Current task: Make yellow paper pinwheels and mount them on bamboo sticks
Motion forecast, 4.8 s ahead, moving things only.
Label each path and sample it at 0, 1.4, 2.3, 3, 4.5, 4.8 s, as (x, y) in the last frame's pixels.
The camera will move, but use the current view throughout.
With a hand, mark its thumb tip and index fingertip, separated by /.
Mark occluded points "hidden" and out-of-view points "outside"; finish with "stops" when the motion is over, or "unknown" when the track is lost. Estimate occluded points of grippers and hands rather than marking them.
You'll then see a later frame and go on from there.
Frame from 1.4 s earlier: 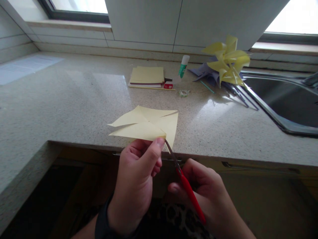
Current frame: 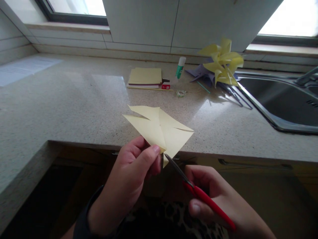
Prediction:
yellow paper square with diagonal cuts: (160, 126) (164, 128) (174, 134) (172, 133) (175, 135) (173, 133)
red-handled scissors: (195, 189) (194, 188) (193, 188) (192, 190) (194, 197) (199, 197)
left hand: (162, 145)/(156, 162) (163, 146)/(158, 161) (163, 147)/(158, 161) (163, 148)/(158, 163) (162, 147)/(156, 161) (159, 141)/(158, 155)
right hand: (191, 215)/(197, 198) (188, 210)/(197, 197) (188, 212)/(197, 197) (189, 216)/(197, 199) (190, 230)/(200, 206) (195, 232)/(200, 204)

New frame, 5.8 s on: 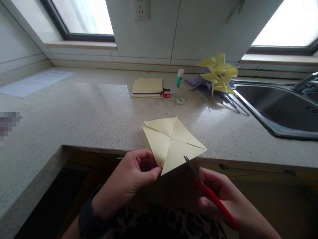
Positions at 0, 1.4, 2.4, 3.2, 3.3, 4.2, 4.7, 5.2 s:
yellow paper square with diagonal cuts: (170, 139) (158, 135) (158, 138) (166, 142) stops
red-handled scissors: (206, 190) (204, 181) (211, 179) (199, 163) (196, 163) (191, 176) (189, 169) (188, 166)
left hand: (166, 173)/(167, 164) (129, 162)/(135, 168) (159, 157)/(160, 175) (164, 164)/(166, 179) (167, 166)/(169, 178) (165, 162)/(166, 176) (164, 163)/(164, 182) (167, 167)/(166, 184)
right hand: (201, 206)/(202, 197) (193, 191)/(202, 189) (196, 180)/(205, 186) (180, 165)/(188, 165) (179, 165)/(188, 167) (171, 181)/(179, 172) (171, 176)/(179, 170) (169, 174)/(180, 171)

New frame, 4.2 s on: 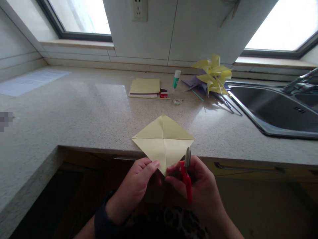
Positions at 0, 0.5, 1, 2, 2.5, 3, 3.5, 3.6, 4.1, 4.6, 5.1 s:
yellow paper square with diagonal cuts: (163, 139) (162, 139) (162, 140) (162, 140) (161, 138) (158, 134) stops
red-handled scissors: (186, 174) (185, 167) (183, 164) (184, 164) (186, 164) (185, 188) stops
left hand: (162, 161)/(162, 174) (161, 162)/(161, 180) (164, 166)/(163, 182) (169, 169)/(171, 165) (166, 163)/(165, 168) (161, 156)/(159, 165) (161, 158)/(160, 164) (161, 158)/(160, 164) (162, 159)/(161, 164) (162, 160)/(160, 165) (162, 156)/(158, 166)
right hand: (167, 179)/(175, 170) (167, 174)/(175, 168) (166, 172)/(176, 169) (166, 173)/(176, 168) (172, 171)/(183, 173) (177, 201)/(191, 196) (179, 200)/(192, 196) (179, 200)/(192, 196) (178, 202)/(191, 196) (179, 201)/(192, 196) (173, 203)/(188, 198)

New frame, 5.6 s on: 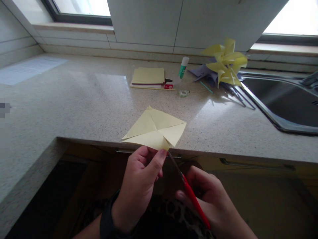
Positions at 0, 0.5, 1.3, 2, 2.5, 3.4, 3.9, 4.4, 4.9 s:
yellow paper square with diagonal cuts: (156, 129) (154, 130) (152, 130) (145, 125) (145, 125) (160, 135) (163, 135) (162, 133) (161, 136)
red-handled scissors: (188, 187) (187, 186) (180, 185) (193, 182) (191, 174) (196, 155) (196, 156) (202, 156) (212, 158)
left hand: (167, 148)/(161, 160) (166, 148)/(162, 160) (166, 146)/(159, 160) (151, 144)/(162, 155) (156, 146)/(159, 156) (173, 170)/(164, 175) (171, 170)/(163, 173) (158, 168)/(160, 169) (142, 165)/(144, 166)
right hand: (173, 194)/(192, 196) (172, 196)/(192, 199) (170, 197)/(183, 200) (179, 194)/(192, 193) (178, 183)/(190, 184) (175, 160)/(183, 158) (177, 160)/(185, 159) (186, 156)/(188, 156) (195, 157)/(199, 158)

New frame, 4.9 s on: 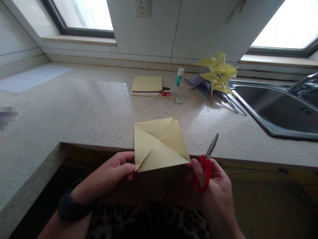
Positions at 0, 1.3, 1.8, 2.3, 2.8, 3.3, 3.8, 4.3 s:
red-handled scissors: (206, 162) (189, 176) (206, 176) (189, 173) (188, 168) (186, 165) (187, 163) (186, 163)
left hand: (140, 169)/(142, 170) (161, 163)/(161, 177) (162, 161)/(159, 176) (163, 161)/(161, 174) (165, 164)/(162, 179) (171, 166)/(173, 166) (171, 168)/(173, 164) (173, 171)/(174, 160)
right hand: (190, 161)/(194, 162) (172, 179)/(178, 179) (180, 176)/(188, 172) (171, 177)/(176, 167) (168, 177)/(178, 170) (167, 178)/(177, 169) (168, 174)/(178, 169) (169, 172)/(178, 170)

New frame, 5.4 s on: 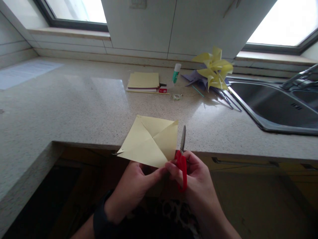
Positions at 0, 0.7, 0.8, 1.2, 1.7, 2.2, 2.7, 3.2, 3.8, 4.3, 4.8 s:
yellow paper square with diagonal cuts: (153, 137) (152, 138) (152, 138) (151, 137) (150, 137) (150, 138) (148, 135) (148, 132) (149, 132) (148, 131) (143, 131)
red-handled scissors: (182, 159) (182, 159) (182, 160) (183, 160) (182, 159) (182, 159) (190, 163) (187, 190) (186, 188) (185, 187) (182, 190)
left hand: (171, 167)/(169, 152) (170, 167)/(169, 152) (170, 168)/(170, 152) (171, 166)/(169, 148) (166, 163)/(166, 150) (167, 163)/(167, 151) (164, 161)/(160, 170) (159, 159)/(157, 166) (159, 159)/(156, 167) (160, 159)/(157, 164) (160, 155)/(151, 173)
right hand: (165, 169)/(175, 167) (165, 169)/(176, 167) (165, 170)/(176, 167) (165, 169)/(175, 167) (164, 172)/(175, 167) (164, 171)/(175, 167) (176, 166)/(184, 171) (179, 199)/(190, 196) (178, 198)/(190, 195) (178, 197)/(191, 196) (170, 201)/(185, 199)

